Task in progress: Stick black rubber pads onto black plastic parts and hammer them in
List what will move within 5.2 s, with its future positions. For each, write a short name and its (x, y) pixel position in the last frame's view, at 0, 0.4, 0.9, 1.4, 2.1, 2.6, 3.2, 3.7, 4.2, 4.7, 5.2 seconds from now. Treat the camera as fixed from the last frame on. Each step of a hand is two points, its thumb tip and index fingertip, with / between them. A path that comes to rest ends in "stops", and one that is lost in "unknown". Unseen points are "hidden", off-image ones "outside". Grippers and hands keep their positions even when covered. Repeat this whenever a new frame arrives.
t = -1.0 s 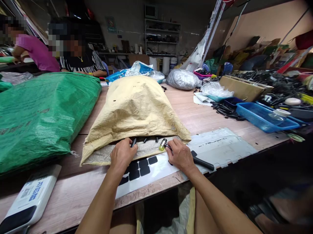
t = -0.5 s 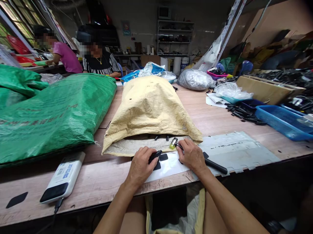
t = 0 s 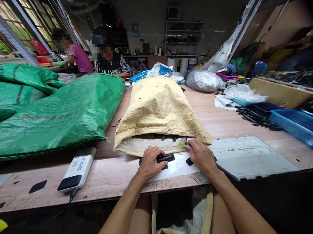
yellow-headed mallet with black handle: (208, 160) (193, 167) (192, 173) (201, 169) (211, 161) stops
left hand: (166, 162)/(165, 158) (167, 161)/(167, 158) (167, 160)/(167, 158) (167, 160)/(167, 157) (166, 157)/(167, 157) (165, 154)/(167, 158) (168, 158)/(167, 158) (163, 155)/(164, 157) (164, 156)/(165, 156) (181, 218)/(184, 216) unknown
right hand: (188, 146)/(187, 145) (178, 155)/(174, 154) (174, 158)/(170, 155) (182, 154)/(178, 150) (190, 147)/(189, 144) (191, 147)/(189, 144) (170, 159)/(173, 158) (167, 157)/(173, 161) (182, 148)/(182, 143) (185, 147)/(185, 141) (185, 147)/(185, 141)

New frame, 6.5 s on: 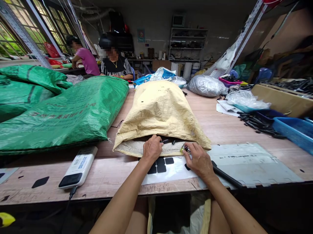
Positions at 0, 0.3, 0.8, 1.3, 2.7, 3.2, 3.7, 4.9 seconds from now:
yellow-headed mallet with black handle: (210, 167) (212, 167) (210, 166) (189, 177) (205, 163) stops
black plastic handle part: (162, 142) (158, 156) (162, 161) (160, 165) (161, 160) (161, 159) (161, 161) (160, 162)
left hand: (161, 144)/(161, 143) (157, 161)/(156, 157) (163, 163)/(163, 159) (163, 169)/(163, 164) (160, 163)/(162, 162) (157, 161)/(161, 161) (158, 162)/(161, 163) (158, 165)/(159, 163)
right hand: (185, 150)/(185, 145) (185, 150)/(185, 145) (197, 157)/(199, 157) (180, 171)/(174, 159) (171, 163)/(171, 156) (162, 161)/(166, 165) (161, 165)/(166, 166) (161, 169)/(168, 168)

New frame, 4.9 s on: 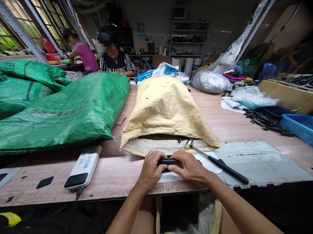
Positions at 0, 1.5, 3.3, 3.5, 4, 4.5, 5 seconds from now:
yellow-headed mallet with black handle: (216, 162) (218, 163) (220, 164) (220, 163) (220, 163) (220, 163) (210, 188)
black plastic handle part: hidden hidden hidden hidden (172, 151) (171, 163) (169, 167)
right hand: (169, 168)/(175, 167) (196, 148)/(199, 149) (196, 148)/(199, 150) (196, 147)/(199, 149) (197, 148)/(199, 150) (198, 149)/(197, 149) (192, 171)/(184, 162)

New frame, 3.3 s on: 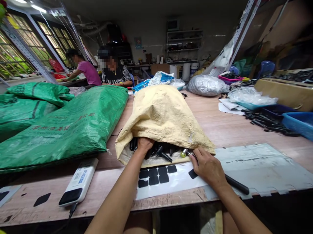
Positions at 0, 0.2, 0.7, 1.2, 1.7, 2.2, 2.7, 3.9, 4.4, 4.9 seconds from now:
yellow-headed mallet with black handle: (215, 172) (216, 172) (215, 171) (215, 172) (200, 201) (205, 198) (221, 183) (216, 176) (217, 177) (220, 179)
black plastic handle part: hidden hidden (167, 161) (166, 173) (164, 178) (165, 177) (164, 175) (168, 173) (182, 202) hidden
left hand: (155, 135)/(156, 130) (153, 138)/(155, 133) (172, 160)/(169, 159) (169, 178)/(170, 172) (167, 181)/(169, 176) (167, 180)/(169, 176) (167, 175)/(169, 175) (165, 170)/(167, 176) (182, 208)/(185, 202) outside
right hand: (192, 155)/(195, 158) (192, 155)/(195, 157) (192, 155)/(195, 157) (194, 156)/(194, 157) (186, 182)/(177, 172) (185, 182)/(175, 169) (197, 166)/(193, 160) (169, 177)/(174, 178) (188, 162)/(190, 156) (188, 163)/(191, 159)

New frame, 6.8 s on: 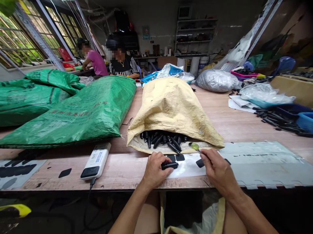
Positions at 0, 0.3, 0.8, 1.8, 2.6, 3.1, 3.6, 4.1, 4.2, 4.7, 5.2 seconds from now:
yellow-headed mallet with black handle: (221, 170) (202, 182) (200, 185) (224, 167) (223, 167) (225, 168) (226, 169) (226, 168) (225, 169) (225, 169) (220, 171)
black plastic handle part: (168, 165) (167, 165) (165, 165) (165, 162) (168, 163) (172, 173) hidden hidden hidden hidden hidden
left hand: (170, 169)/(172, 164) (171, 169)/(172, 165) (170, 168)/(169, 167) (170, 164)/(170, 163) (167, 164)/(169, 164) (176, 179)/(178, 175) (181, 216)/(183, 204) (164, 147)/(164, 145) (160, 143)/(160, 139) (168, 160)/(166, 156) (167, 166)/(168, 162)
right hand: (201, 157)/(198, 154) (186, 169)/(179, 161) (184, 172)/(173, 162) (192, 160)/(190, 153) (172, 166)/(177, 169) (195, 155)/(198, 151) (195, 154)/(198, 152) (195, 154)/(197, 152) (195, 154)/(197, 152) (196, 157)/(198, 151) (201, 158)/(198, 156)

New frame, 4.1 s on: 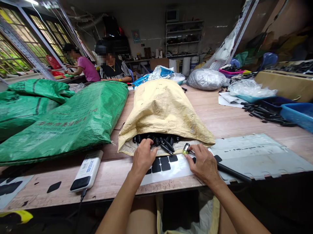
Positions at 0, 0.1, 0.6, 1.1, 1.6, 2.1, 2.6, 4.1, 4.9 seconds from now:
yellow-headed mallet with black handle: (216, 165) (216, 166) (216, 166) (210, 168) (187, 181) (190, 180) (214, 167) stops
black plastic handle part: hidden hidden (157, 161) (157, 166) (155, 166) (156, 166) (155, 163) (161, 166) (162, 169)
left hand: (157, 150)/(156, 147) (153, 146)/(153, 141) (161, 162)/(159, 159) (161, 169)/(161, 164) (159, 169)/(159, 165) (158, 168)/(159, 164) (157, 164)/(159, 163) (157, 162)/(159, 169) (160, 165)/(157, 175)
right hand: (188, 154)/(190, 151) (188, 154)/(190, 151) (189, 156)/(191, 151) (192, 157)/(190, 156) (176, 173)/(165, 163) (178, 170)/(168, 161) (197, 155)/(195, 152) (163, 170)/(165, 167) (163, 172)/(166, 175)

